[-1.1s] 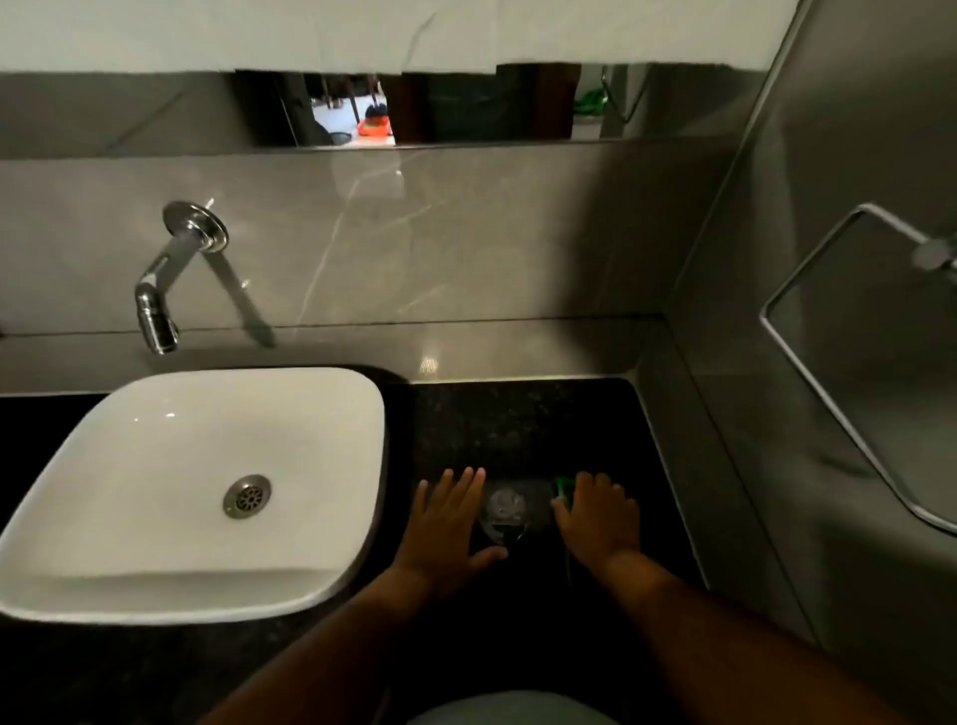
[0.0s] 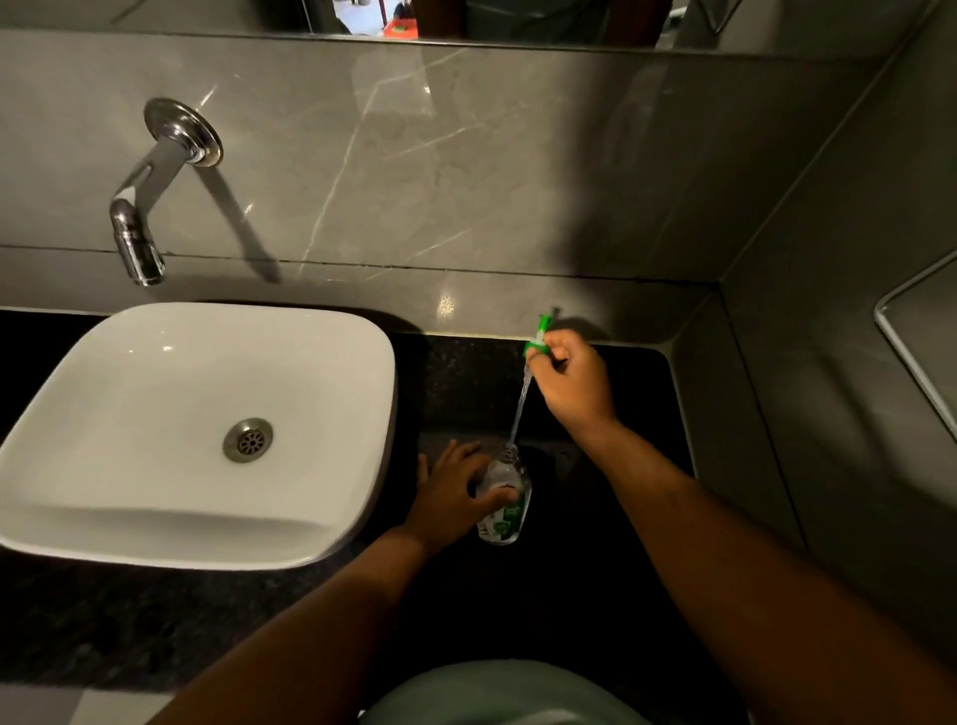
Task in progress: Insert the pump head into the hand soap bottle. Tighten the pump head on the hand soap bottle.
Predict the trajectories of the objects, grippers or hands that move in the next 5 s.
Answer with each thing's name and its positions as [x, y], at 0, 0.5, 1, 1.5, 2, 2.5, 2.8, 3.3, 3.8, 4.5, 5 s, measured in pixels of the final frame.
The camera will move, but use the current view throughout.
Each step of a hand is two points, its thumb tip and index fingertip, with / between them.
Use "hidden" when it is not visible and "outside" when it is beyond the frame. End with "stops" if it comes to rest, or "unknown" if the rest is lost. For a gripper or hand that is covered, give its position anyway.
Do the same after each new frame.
green pump head with tube: [538, 341] [512, 445] [500, 445] [497, 448] [501, 450] [513, 452] [510, 453] [511, 452] [516, 459] [508, 456] [507, 441]
left hand: [513, 487]/[498, 453] [513, 497]/[499, 454] [507, 499]/[491, 459] [509, 501]/[491, 457] [508, 505]/[492, 457] [514, 505]/[493, 459] [511, 504]/[493, 463] [514, 506]/[495, 463] [515, 509]/[496, 467] [509, 504]/[500, 459] [513, 488]/[492, 464]
right hand: [528, 352]/[535, 348] [493, 469]/[510, 452] [491, 469]/[527, 423] [490, 467]/[520, 414] [508, 466]/[509, 425] [504, 470]/[503, 447] [494, 483]/[519, 433] [497, 476]/[523, 422] [485, 479]/[510, 426] [499, 481]/[482, 456] [493, 460]/[493, 445]

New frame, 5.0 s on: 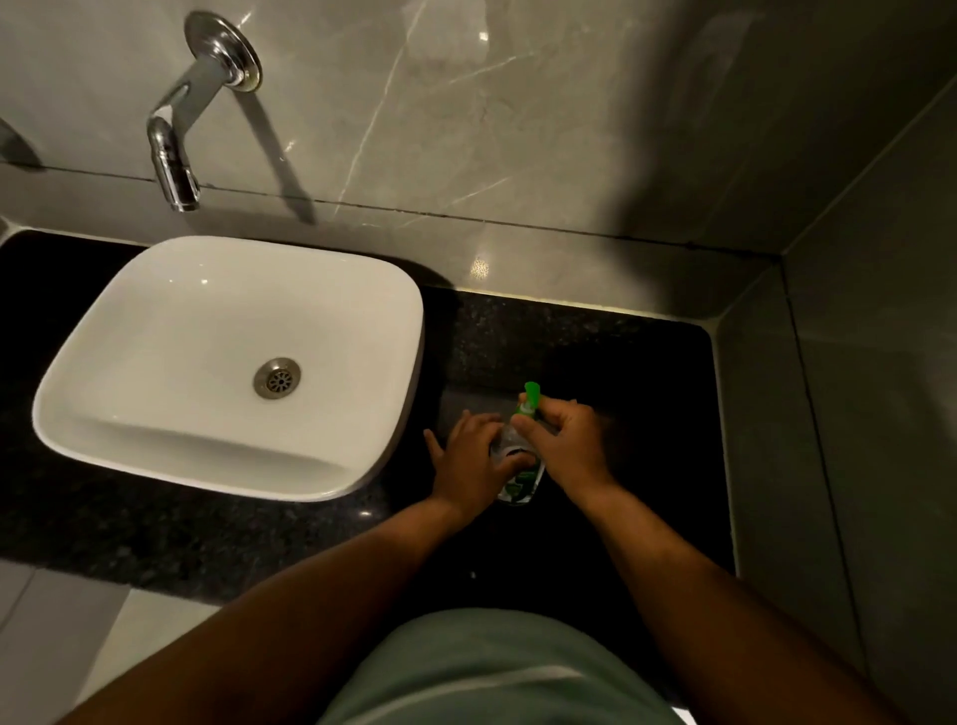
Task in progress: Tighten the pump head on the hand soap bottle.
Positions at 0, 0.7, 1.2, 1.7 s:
clear hand soap bottle: [519, 465] [528, 464] [530, 435] [526, 439]
green pump head with tube: [529, 402] [544, 425] [539, 417] [538, 425]
left hand: [531, 451]/[512, 425] [536, 467]/[520, 440] [539, 453]/[526, 410] [537, 453]/[523, 408]
right hand: [514, 420]/[515, 405] [564, 455]/[568, 413] [557, 415]/[559, 393] [538, 432]/[537, 405]

